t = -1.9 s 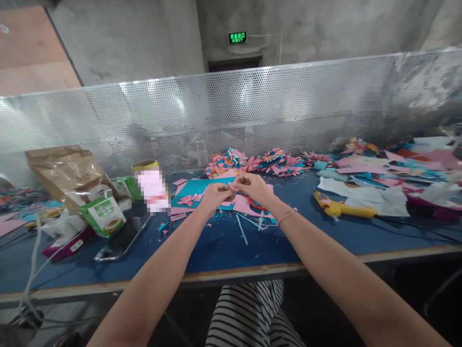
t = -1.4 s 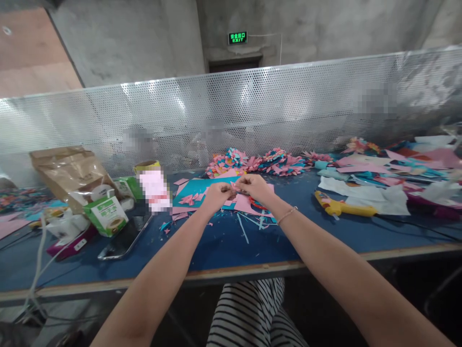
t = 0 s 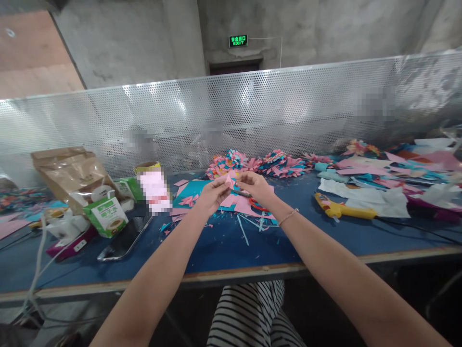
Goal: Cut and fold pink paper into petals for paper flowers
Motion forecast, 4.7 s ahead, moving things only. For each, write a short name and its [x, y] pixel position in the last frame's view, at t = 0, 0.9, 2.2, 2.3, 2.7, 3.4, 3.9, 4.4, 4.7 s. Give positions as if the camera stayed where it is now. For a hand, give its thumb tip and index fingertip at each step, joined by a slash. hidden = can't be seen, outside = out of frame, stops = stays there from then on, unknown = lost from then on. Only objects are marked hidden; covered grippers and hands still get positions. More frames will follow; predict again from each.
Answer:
right hand: [237, 185]/[236, 180] [237, 185]/[236, 184] [240, 185]/[237, 185] [240, 186]/[237, 185] [239, 187]/[237, 187] [236, 186]/[233, 186] [235, 184]/[232, 185] [235, 185]/[232, 187] [238, 190]/[233, 190]

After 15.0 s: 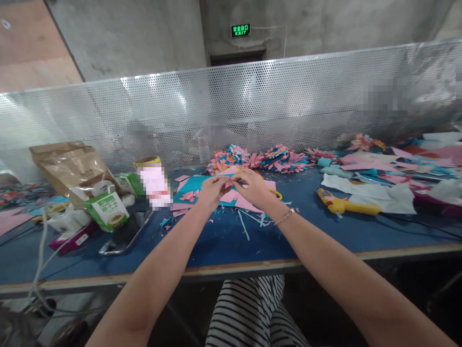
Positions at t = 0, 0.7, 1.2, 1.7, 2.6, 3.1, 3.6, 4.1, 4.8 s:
left hand: [231, 177]/[229, 181] [233, 178]/[232, 183] [235, 180]/[233, 185] [238, 183]/[235, 186] [232, 176]/[233, 178] [234, 177]/[234, 177] [236, 178]/[237, 180] stops
right hand: [235, 181]/[231, 182] [234, 181]/[234, 184] [235, 181]/[236, 186] [235, 180]/[236, 183] [236, 182]/[233, 182] [236, 181]/[233, 180] [237, 182]/[234, 183] [235, 180]/[237, 171] [235, 180]/[237, 175]

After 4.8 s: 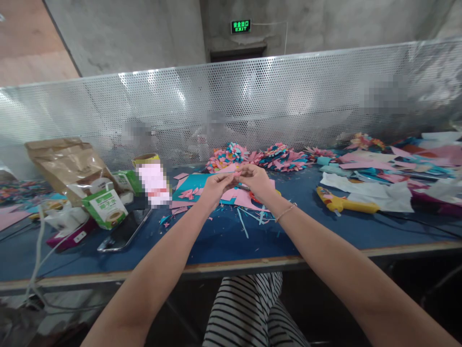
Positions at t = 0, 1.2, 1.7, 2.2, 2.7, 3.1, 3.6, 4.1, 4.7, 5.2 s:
pink paper square: [230, 195] [230, 195] [224, 194] [224, 194] [227, 194] [228, 187] [236, 183] [233, 175] [228, 175] [226, 176]
left hand: [236, 177]/[238, 177] [198, 188]/[198, 187] [218, 195]/[225, 192] [211, 196]/[212, 197] [225, 187]/[224, 187] [224, 182]/[220, 176] [232, 190]/[229, 182] [228, 180]/[222, 179] [226, 174]/[226, 173] [228, 179]/[225, 174]
right hand: [234, 178]/[236, 173] [247, 193]/[246, 196] [228, 200]/[227, 201] [231, 199]/[234, 198] [237, 189]/[231, 189] [239, 183]/[238, 174] [242, 176]/[240, 167] [240, 176]/[237, 173] [235, 179]/[225, 174] [235, 178]/[230, 167]

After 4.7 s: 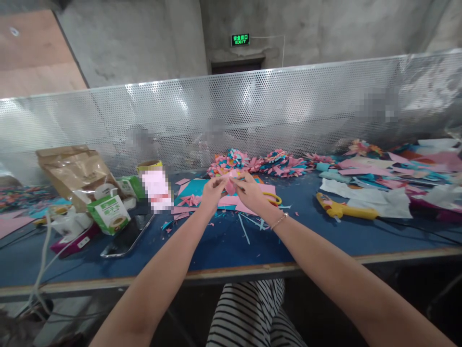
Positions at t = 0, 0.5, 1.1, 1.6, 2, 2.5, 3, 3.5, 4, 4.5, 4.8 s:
right hand: [236, 185]/[226, 180] [237, 184]/[232, 173] [237, 183]/[240, 182] [238, 182]/[240, 178] [237, 183]/[239, 175] [237, 183]/[239, 175] [240, 179]/[241, 179] [243, 175]/[242, 175] [241, 176]/[241, 180] stops

